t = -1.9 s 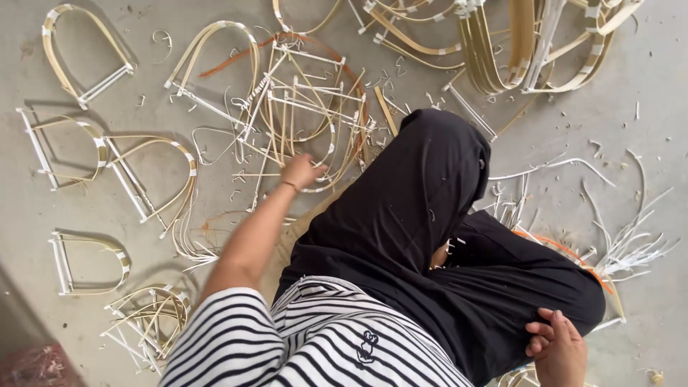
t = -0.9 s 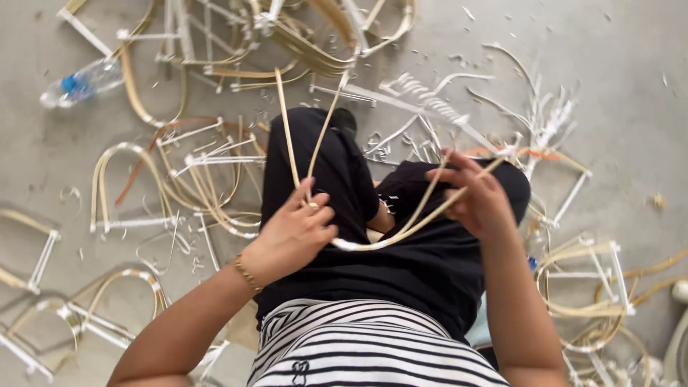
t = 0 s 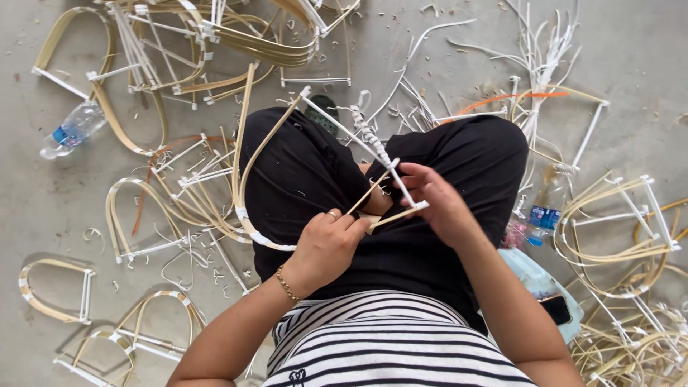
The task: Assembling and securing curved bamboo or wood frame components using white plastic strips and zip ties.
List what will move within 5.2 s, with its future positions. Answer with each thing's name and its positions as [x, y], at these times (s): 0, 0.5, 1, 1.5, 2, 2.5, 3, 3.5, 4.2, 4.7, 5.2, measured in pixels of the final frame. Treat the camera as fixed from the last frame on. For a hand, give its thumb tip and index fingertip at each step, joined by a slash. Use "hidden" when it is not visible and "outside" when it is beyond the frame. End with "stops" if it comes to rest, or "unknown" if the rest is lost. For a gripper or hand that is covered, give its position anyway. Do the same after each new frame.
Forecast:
curved bamboo frame with white crossbars: [312, 183] [268, 185] [271, 161] [278, 168] [323, 202] hidden [310, 271] [348, 246] [389, 274] [411, 305] [401, 292]
white plastic wrapping strip: [368, 131] [344, 164] [350, 187] [351, 193] [421, 173] [419, 215] [411, 225] [466, 180] [411, 212] [432, 198] [452, 189]
left hand: [359, 232]/[364, 226] [344, 217]/[334, 208] [322, 223]/[321, 211] [298, 216]/[302, 206] [298, 211]/[294, 206] [241, 192]/[236, 193] [311, 195]/[307, 186] [379, 166]/[371, 162] [380, 169]/[374, 163] [380, 186]/[369, 176] [393, 202]/[380, 192]
right hand: [420, 188]/[399, 171] [350, 221]/[346, 220] [364, 183]/[368, 151] [570, 162]/[574, 149] [519, 161]/[516, 155] [492, 258]/[465, 225] [479, 271]/[466, 245] [535, 161]/[521, 164] [445, 257]/[443, 250] [487, 217]/[487, 210] [494, 213]/[483, 180]

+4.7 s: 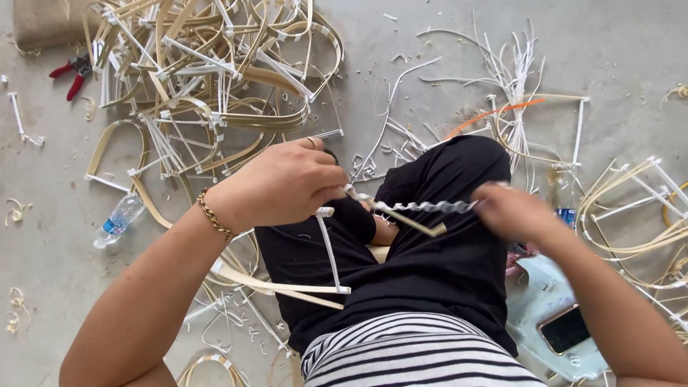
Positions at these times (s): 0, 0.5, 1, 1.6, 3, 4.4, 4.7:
curved bamboo frame with white crossbars: [301, 245] [306, 246] [303, 248] [297, 249] [295, 256] [275, 257] [282, 253]
white plastic wrapping strip: [425, 206] [419, 188] [397, 224] [431, 225] [369, 217] [398, 223] [445, 189]
left hand: [341, 196]/[332, 191] [359, 208]/[347, 203] [351, 194]/[337, 193] [342, 210]/[329, 209] [353, 205]/[360, 198] [326, 193]/[343, 185] [340, 211]/[338, 208]
right hand: [480, 212]/[480, 205] [461, 199]/[443, 173] [414, 246]/[418, 244] [510, 225]/[512, 177] [402, 232]/[398, 221] [365, 261]/[363, 259] [432, 165]/[446, 155]

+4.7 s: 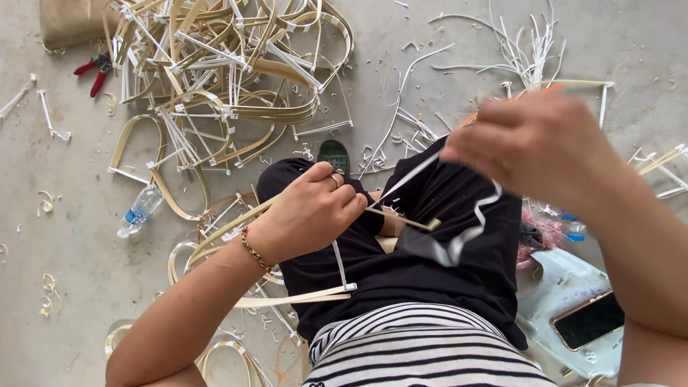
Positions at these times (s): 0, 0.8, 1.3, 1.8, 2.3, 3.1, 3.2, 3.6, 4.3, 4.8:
curved bamboo frame with white crossbars: [290, 249] [286, 257] [278, 259] [269, 256] [271, 257] [271, 249] [272, 249] [258, 255] stops
white plastic wrapping strip: [457, 188] [425, 191] [369, 226] [362, 238] [404, 204] [389, 202] [403, 189] [427, 144] [352, 209] [359, 216]
left hand: [349, 209]/[347, 206] [349, 208]/[356, 204] [332, 197]/[345, 192] [329, 194]/[350, 189] [338, 208]/[358, 192] [344, 212]/[355, 198] [348, 217]/[362, 201] [295, 185]/[306, 172] [333, 193]/[343, 177] [327, 188]/[339, 178]
right hand: [443, 163]/[459, 153] [427, 159]/[435, 154] [396, 254]/[397, 247] [376, 278]/[374, 270] [375, 236]/[374, 236] [400, 189]/[403, 196] [404, 154]/[408, 164] [515, 130]/[513, 130] [362, 217]/[350, 225] [383, 241]/[383, 242]

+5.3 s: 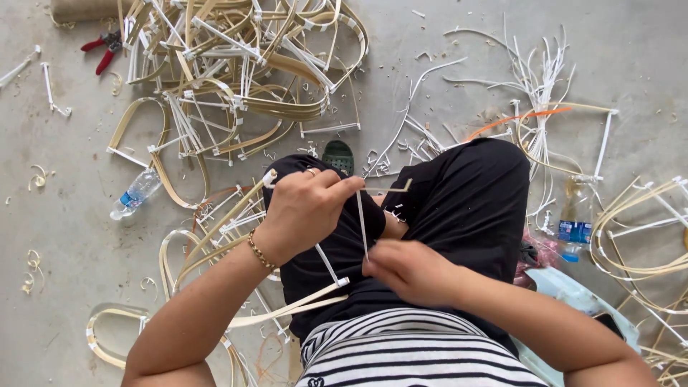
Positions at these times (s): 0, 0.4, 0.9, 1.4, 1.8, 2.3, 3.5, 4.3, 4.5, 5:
white plastic wrapping strip: [363, 226] [387, 193] [372, 221] [373, 223] [392, 183] [398, 185] [394, 190] [392, 200] [341, 201] [368, 207]
left hand: [344, 196]/[360, 183] [354, 216]/[370, 204] [349, 188]/[356, 178] [346, 206]/[363, 195] [356, 215]/[364, 208] [357, 219]/[372, 208] [361, 222]/[372, 208] [357, 212]/[372, 206] [338, 194]/[348, 187] [341, 192]/[354, 179]
right hand: [378, 262]/[375, 259] [398, 185]/[395, 184] [371, 215]/[359, 222] [379, 228]/[374, 231] [404, 165]/[403, 176] [412, 167]/[415, 178] [407, 174]/[405, 184] [397, 194]/[395, 203] [437, 145]/[439, 136] [379, 220]/[367, 226]

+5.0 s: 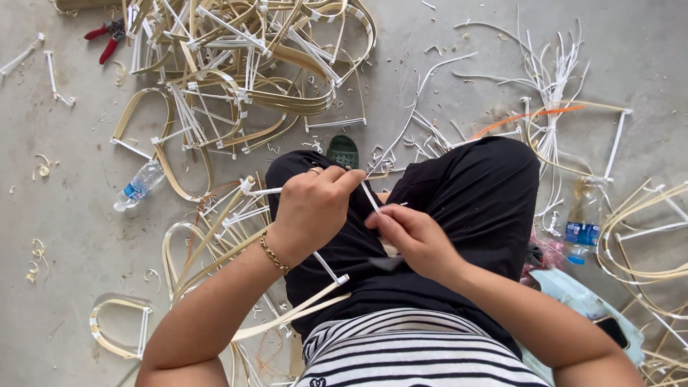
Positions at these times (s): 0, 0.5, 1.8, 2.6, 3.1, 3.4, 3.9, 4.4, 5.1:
curved bamboo frame with white crossbars: [263, 249] [266, 243] [267, 248] [262, 253] [260, 249] [262, 251] [262, 249] [263, 238] [289, 212]
white plastic wrapping strip: [372, 202] [377, 204] [373, 210] [370, 219] [366, 212] [369, 210] [387, 193] [373, 209] [380, 203]
left hand: [345, 186]/[359, 173] [366, 200]/[376, 192] [365, 197]/[372, 192] [349, 209]/[365, 197] [355, 209]/[368, 201] [356, 204]/[367, 194] [360, 209]/[371, 198] [367, 201]/[375, 194] [313, 287]/[314, 277]
right hand: [383, 215]/[371, 221] [380, 215]/[375, 218] [372, 224]/[358, 204] [379, 237]/[382, 242] [378, 214]/[362, 190] [374, 217]/[368, 213] [398, 182]/[402, 195] [381, 215]/[367, 177] [375, 179]/[377, 179]

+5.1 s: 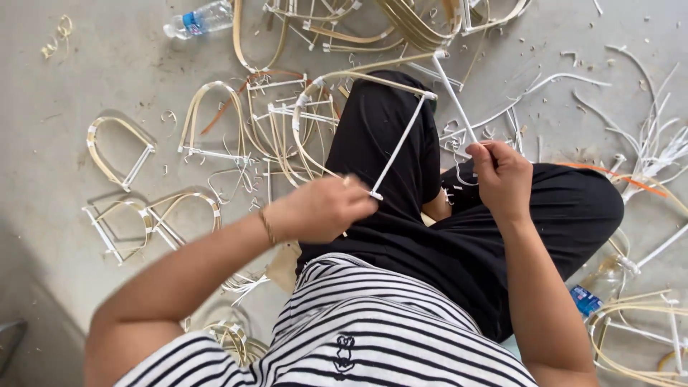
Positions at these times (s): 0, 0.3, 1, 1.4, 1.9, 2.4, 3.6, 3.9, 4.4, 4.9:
curved bamboo frame with white crossbars: [371, 129] [377, 134] [384, 161] [375, 182] [377, 186] [379, 209] [373, 210] [375, 211] [383, 214] [376, 217]
white plastic wrapping strip: [460, 172] [465, 178] [448, 208] [445, 222] [441, 220] [440, 260] [453, 272] [444, 241] [473, 217] [440, 184]
left hand: [357, 213]/[363, 205] [349, 218]/[353, 216] [444, 109]/[472, 87] [441, 158]/[476, 146] [431, 141]/[459, 136] [453, 205]/[465, 200] [442, 223]/[444, 218] [436, 214]/[446, 215] [448, 225]/[461, 221] [441, 225]/[446, 219]
right hand: [474, 145]/[472, 147] [482, 140]/[477, 148] [441, 168]/[437, 194] [445, 180]/[442, 204] [445, 178]/[441, 202] [443, 223]/[437, 242] [445, 230]/[434, 243] [441, 244]/[429, 250] [472, 192]/[461, 210] [470, 200]/[459, 188]

